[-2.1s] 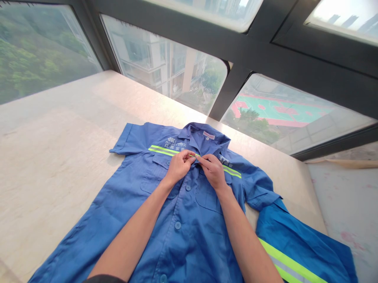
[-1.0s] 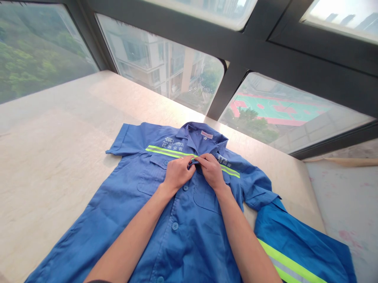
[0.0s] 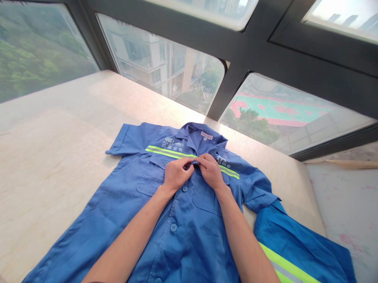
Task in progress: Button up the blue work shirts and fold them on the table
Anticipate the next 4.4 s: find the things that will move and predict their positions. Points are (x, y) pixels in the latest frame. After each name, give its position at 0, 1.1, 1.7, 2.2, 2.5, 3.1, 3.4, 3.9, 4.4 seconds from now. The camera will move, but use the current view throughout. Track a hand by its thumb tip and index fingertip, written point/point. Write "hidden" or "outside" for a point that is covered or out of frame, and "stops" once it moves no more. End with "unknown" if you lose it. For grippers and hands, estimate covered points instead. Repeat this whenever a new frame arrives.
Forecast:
left hand: (191, 166)/(196, 161) (190, 166)/(196, 161) (189, 166)/(194, 163) (189, 165)/(194, 162) (189, 163)/(194, 159) (189, 160)/(193, 157) (187, 160)/(192, 156) (188, 160)/(191, 156) (188, 161)/(191, 152)
right hand: (200, 162)/(191, 160) (198, 162)/(192, 161) (199, 162)/(194, 163) (199, 162)/(193, 163) (199, 160)/(196, 156) (199, 161)/(198, 163) (194, 164)/(192, 162) (195, 162)/(192, 162) (202, 159)/(198, 152)

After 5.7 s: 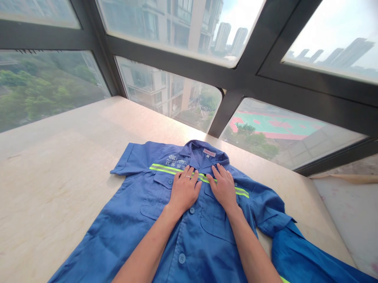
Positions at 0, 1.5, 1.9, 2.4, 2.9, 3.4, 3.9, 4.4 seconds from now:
blue short-sleeved button-up work shirt: (185, 234) (174, 226) (166, 239) (172, 236) (178, 235) (170, 246) (166, 263) (163, 254)
left hand: (201, 182)/(200, 172) (200, 178)/(197, 163) (200, 173)/(192, 164) (237, 180)/(229, 178) (235, 191)/(230, 168) (231, 194)/(225, 171) (233, 209)/(227, 185) (218, 191)/(221, 182)
right hand: (209, 175)/(212, 167) (269, 195)/(269, 198) (278, 197)/(279, 198) (281, 203)/(288, 205) (279, 208)/(274, 201) (301, 200)/(303, 200) (296, 217)/(304, 222) (230, 218)/(228, 197)

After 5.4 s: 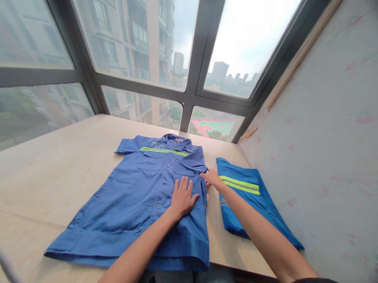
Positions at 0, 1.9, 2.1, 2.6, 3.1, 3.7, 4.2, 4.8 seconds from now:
blue short-sleeved button-up work shirt: (161, 193) (169, 192) (162, 196) (162, 196) (162, 196) (162, 196) (161, 190) (161, 185)
left hand: (198, 194)/(192, 181) (185, 241)/(184, 220) (160, 223)/(156, 207) (143, 230)/(138, 214) (166, 221)/(164, 205) (141, 169)/(133, 165) unknown
right hand: (199, 175)/(201, 175) (210, 175)/(211, 171) (202, 186)/(204, 173) (195, 203)/(197, 186) (185, 272)/(180, 225) (178, 198)/(176, 185) (156, 162)/(154, 153) (168, 145)/(168, 140)

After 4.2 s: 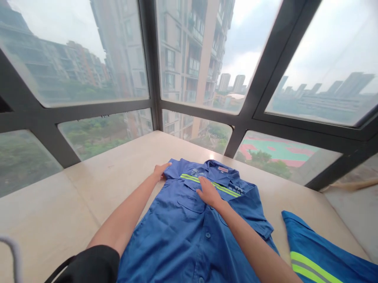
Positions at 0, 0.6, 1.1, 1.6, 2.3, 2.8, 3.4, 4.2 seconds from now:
blue short-sleeved button-up work shirt: (207, 247) (204, 231) (210, 243) stops
right hand: (198, 189)/(197, 178) (212, 172)/(213, 165) (192, 190)/(192, 180) (217, 197)/(219, 184) (243, 196)/(246, 188) (244, 190)/(247, 184) (230, 274)/(226, 242) outside

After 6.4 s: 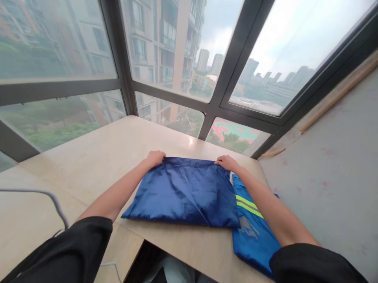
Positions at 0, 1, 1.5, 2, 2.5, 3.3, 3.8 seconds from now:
left hand: (162, 159)/(164, 161) (186, 174)/(183, 166) (179, 186)/(173, 178) (163, 197)/(156, 187) (160, 196)/(156, 188) (142, 199)/(136, 192) (137, 196)/(134, 200)
right hand: (215, 162)/(217, 165) (200, 178)/(201, 169) (203, 197)/(203, 181) (221, 216)/(214, 207) (237, 217)/(226, 212) (206, 217)/(203, 201) (178, 181)/(181, 189)

